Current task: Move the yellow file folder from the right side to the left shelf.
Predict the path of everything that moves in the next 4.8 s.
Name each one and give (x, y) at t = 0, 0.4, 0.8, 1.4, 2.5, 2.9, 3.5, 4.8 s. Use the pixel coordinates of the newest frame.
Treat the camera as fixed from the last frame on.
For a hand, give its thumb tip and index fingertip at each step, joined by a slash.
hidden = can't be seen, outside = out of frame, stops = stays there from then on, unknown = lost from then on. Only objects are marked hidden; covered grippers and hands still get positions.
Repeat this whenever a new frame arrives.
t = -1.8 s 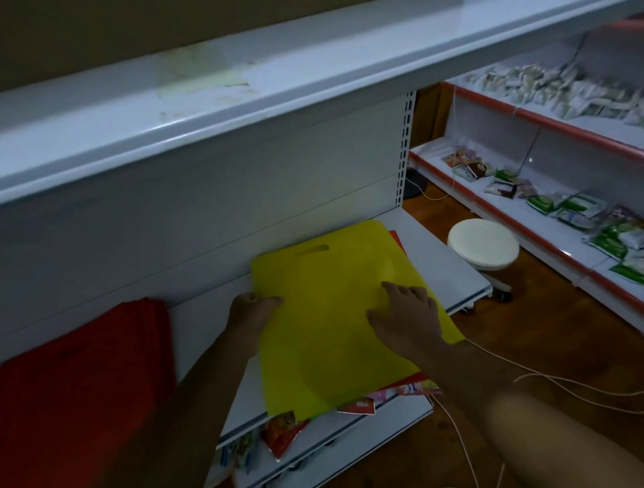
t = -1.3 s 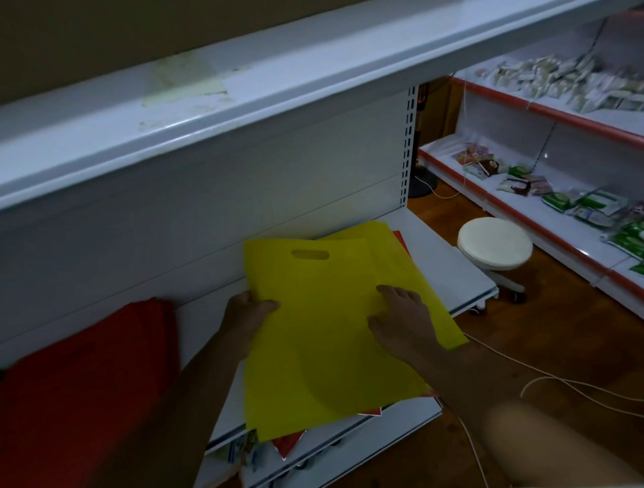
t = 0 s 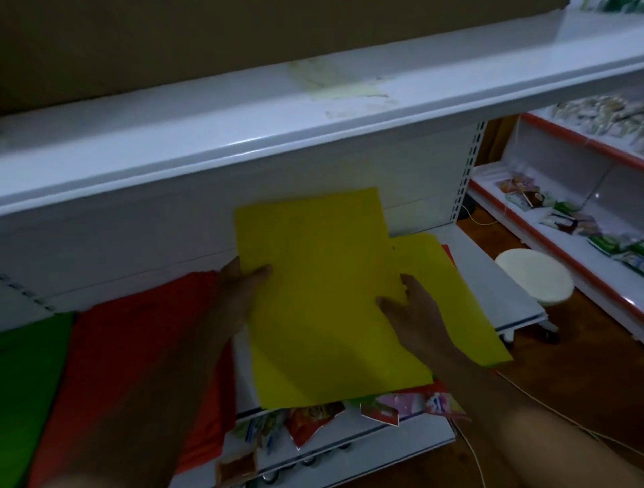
yellow folder bag with handle slot: (324, 300) (195, 345) outside outside outside outside stops
left hand: (272, 265)/(264, 251) (127, 299)/(120, 262) outside outside outside outside (59, 343)/(64, 302) (359, 295)/(338, 279)
right hand: (380, 296)/(395, 270) (251, 325)/(256, 297) (55, 403)/(74, 355) outside outside outside (133, 406)/(182, 353) (415, 325)/(440, 292)

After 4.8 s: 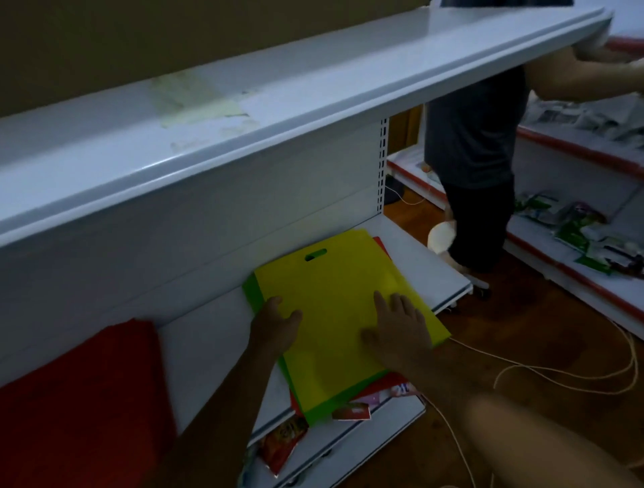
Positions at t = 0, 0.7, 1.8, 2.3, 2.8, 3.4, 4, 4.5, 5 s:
yellow folder bag with handle slot: (340, 314) (342, 316) (286, 329) outside outside outside outside outside outside
left hand: (302, 308)/(279, 295) (300, 305)/(292, 297) (245, 287)/(245, 265) outside outside outside outside outside outside
right hand: (361, 324)/(378, 286) (368, 312)/(385, 283) (332, 306)/(357, 279) (180, 392)/(176, 350) outside outside outside outside outside

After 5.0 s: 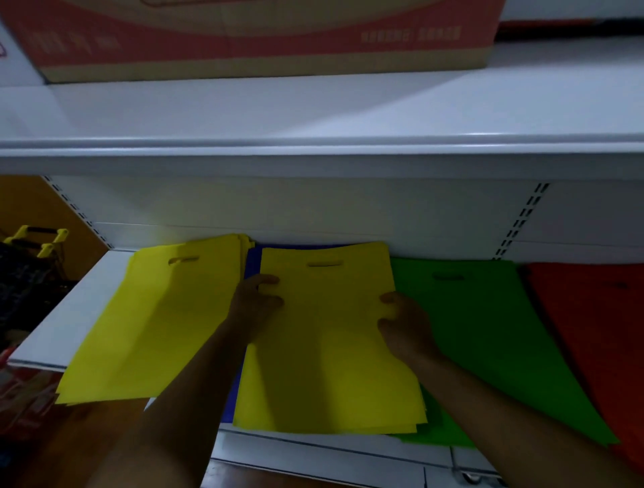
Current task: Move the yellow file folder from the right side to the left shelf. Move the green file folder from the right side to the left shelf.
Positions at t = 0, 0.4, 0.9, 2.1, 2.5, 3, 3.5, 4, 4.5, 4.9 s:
yellow folder bag with handle slot: (327, 334) (314, 315) (183, 311) (198, 304) stops
left hand: (280, 300)/(278, 279) (257, 284)/(260, 241) (133, 278)/(129, 247) (449, 252)/(425, 233) outside outside outside outside outside outside
right hand: (385, 323)/(379, 299) (375, 306)/(371, 278) (233, 307)/(238, 276) (468, 357)/(497, 317) outside outside outside outside outside outside

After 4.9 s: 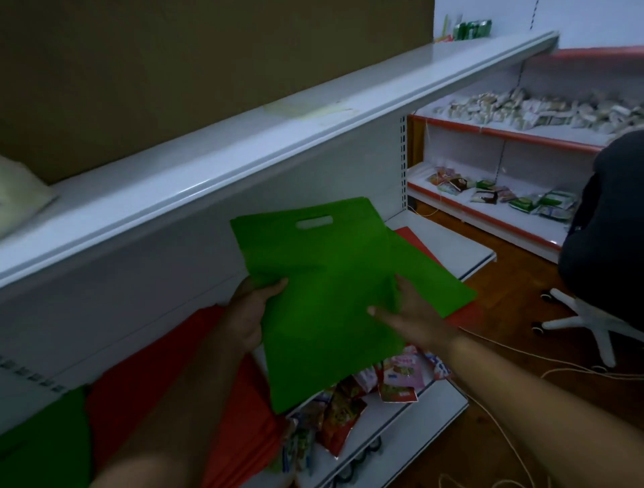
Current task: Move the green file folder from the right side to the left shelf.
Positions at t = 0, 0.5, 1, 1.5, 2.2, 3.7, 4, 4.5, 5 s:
green folder bag with handle slot: (324, 300) (269, 333) (174, 408) outside outside (59, 445) stops
green folder bag with handle slot: (428, 277) (428, 277) (428, 277) (428, 277) (428, 277) (428, 277) (428, 277) (376, 298) (365, 313)
left hand: (288, 278)/(292, 265) (201, 316)/(212, 295) (33, 397)/(42, 383) outside outside (299, 279)/(285, 265) (339, 282)/(318, 275) (338, 294)/(324, 291) (334, 292)/(328, 288)
right hand: (366, 307)/(393, 268) (323, 332)/(339, 300) (244, 364)/(235, 335) (68, 479)/(52, 427) outside/(52, 474) (353, 304)/(359, 266) (401, 291)/(413, 260) (409, 284)/(419, 263) (407, 290)/(411, 265)

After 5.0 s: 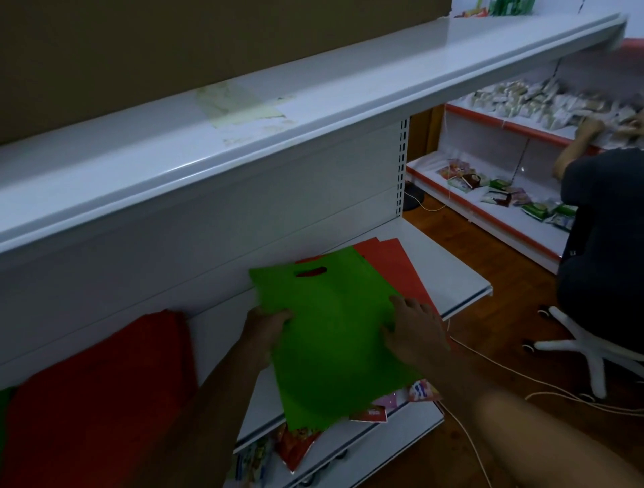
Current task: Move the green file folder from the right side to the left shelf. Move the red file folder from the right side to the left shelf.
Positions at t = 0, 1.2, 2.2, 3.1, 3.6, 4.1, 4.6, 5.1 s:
green folder bag with handle slot: (334, 337) (22, 456) outside outside stops
red folder bag with handle slot: (392, 274) (392, 274) (392, 274) (392, 274) (392, 274) (355, 318) (342, 331) (316, 313)
left hand: (297, 315)/(293, 308) outside outside (60, 356)/(60, 323) (302, 305)/(289, 284) (312, 312)/(284, 298) (312, 309)/(299, 314) (275, 292)/(256, 248)
right hand: (382, 323)/(392, 292) (24, 436)/(23, 395) outside (137, 401)/(155, 343) (373, 330)/(391, 297) (389, 327)/(411, 301) (373, 341)/(395, 306) (338, 325)/(368, 281)

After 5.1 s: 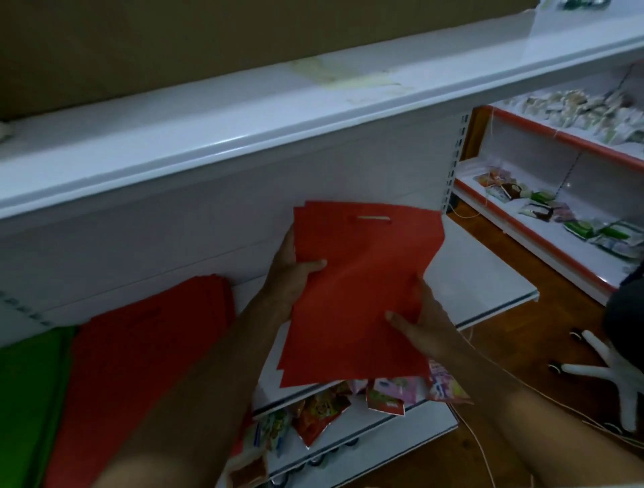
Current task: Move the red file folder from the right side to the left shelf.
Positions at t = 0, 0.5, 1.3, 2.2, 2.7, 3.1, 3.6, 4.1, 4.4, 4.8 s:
red folder bag with handle slot: (357, 294) (179, 348) (164, 401) (176, 390) (168, 383) (163, 384) (162, 381) (159, 388) (161, 387) (168, 386)
stack of red folder bags: (136, 367) (136, 367) (136, 367) (197, 399) (190, 391) (185, 391) (184, 388) (180, 395) (183, 393) (189, 393)
left hand: (325, 267)/(310, 223) (103, 316)/(26, 250) (102, 402)/(99, 380) (130, 423)/(109, 371) outside/(134, 393) outside/(131, 410) outside/(143, 418) outside/(97, 411) outside/(106, 415) outside/(112, 422)
right hand: (381, 307)/(412, 270) (228, 326)/(235, 258) (189, 382)/(208, 337) (209, 363)/(224, 331) (185, 388)/(207, 340) (185, 479)/(162, 400) (182, 479)/(160, 407) (200, 409)/(227, 355) (187, 445)/(216, 361) (210, 466)/(200, 396)

